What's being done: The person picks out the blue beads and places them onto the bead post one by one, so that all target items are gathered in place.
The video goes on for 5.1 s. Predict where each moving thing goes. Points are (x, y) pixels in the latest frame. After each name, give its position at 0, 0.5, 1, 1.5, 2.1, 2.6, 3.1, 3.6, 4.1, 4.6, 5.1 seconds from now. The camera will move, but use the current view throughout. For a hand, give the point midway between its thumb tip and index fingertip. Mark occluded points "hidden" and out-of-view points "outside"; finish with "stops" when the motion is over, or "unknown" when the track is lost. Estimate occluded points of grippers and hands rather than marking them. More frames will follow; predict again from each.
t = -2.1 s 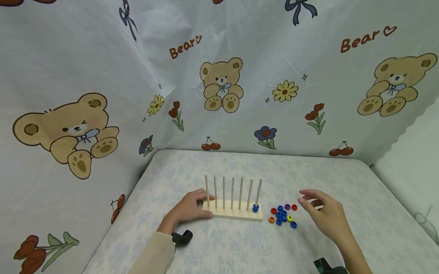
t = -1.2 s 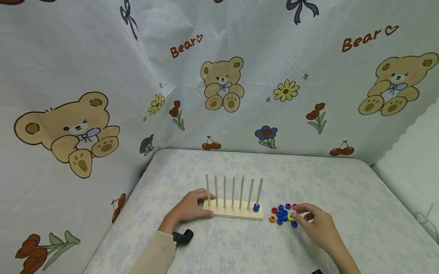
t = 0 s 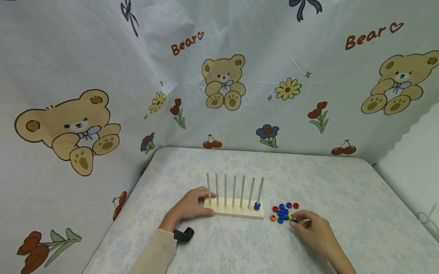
blue bead: (296, 221) (295, 221) (295, 222) (295, 223) (295, 223) (295, 223) (295, 223) (294, 221) (293, 214) (289, 206) (283, 196)
right hand: (295, 222) (296, 222) (295, 224) (296, 224) (297, 225) (297, 225) (297, 225) (296, 224) (295, 216) (290, 207) (285, 197)

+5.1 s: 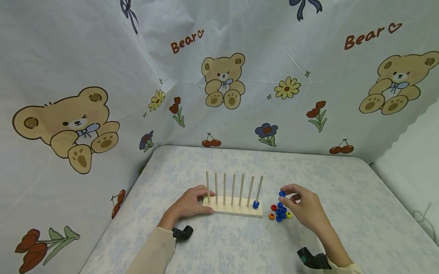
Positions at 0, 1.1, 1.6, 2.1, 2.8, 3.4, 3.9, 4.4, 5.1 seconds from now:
blue bead: (282, 194) (272, 178) (272, 174) (272, 172) (269, 173) (264, 174) stops
right hand: (283, 195) (274, 179) (273, 175) (274, 173) (270, 174) (265, 175) (264, 175) unknown

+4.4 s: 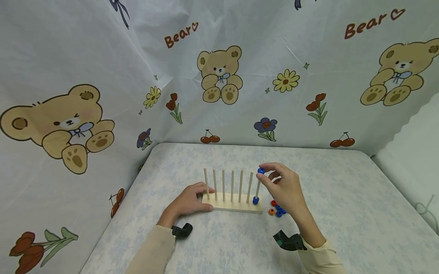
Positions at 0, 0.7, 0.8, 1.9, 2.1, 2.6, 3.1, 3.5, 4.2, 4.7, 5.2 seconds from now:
blue bead: (261, 172) (260, 173) (260, 173) (256, 197) stops

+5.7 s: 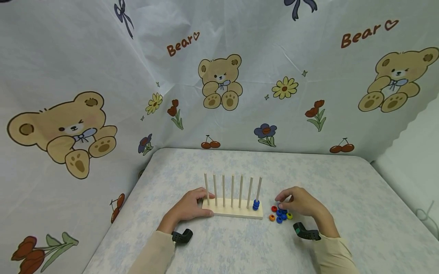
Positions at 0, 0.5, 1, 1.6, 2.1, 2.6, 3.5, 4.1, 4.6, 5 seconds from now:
blue bead: (280, 205) (280, 205) (280, 206) (280, 205) (280, 203) (279, 198) (281, 185) (283, 175) (285, 169) (285, 168)
right hand: (281, 206) (282, 206) (282, 206) (282, 206) (282, 203) (281, 200) (284, 185) (287, 175) (289, 170) (289, 168)

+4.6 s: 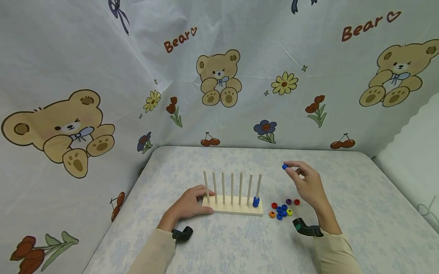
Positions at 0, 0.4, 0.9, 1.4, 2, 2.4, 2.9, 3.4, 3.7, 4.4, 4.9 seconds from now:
blue bead: (285, 167) (284, 165) (281, 164) (278, 165) (271, 167) (266, 169) (261, 171) stops
right hand: (289, 167) (289, 165) (286, 165) (283, 166) (275, 168) (270, 170) (265, 172) stops

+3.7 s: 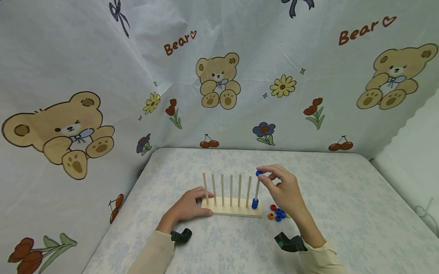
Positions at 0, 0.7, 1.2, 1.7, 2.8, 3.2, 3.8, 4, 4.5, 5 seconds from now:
blue bead: (259, 174) (259, 173) (259, 174) (259, 175) (259, 176) (259, 176) (256, 198) stops
right hand: (262, 175) (262, 175) (262, 176) (261, 176) (261, 178) (262, 178) (264, 177) (266, 176) (274, 173) (280, 172)

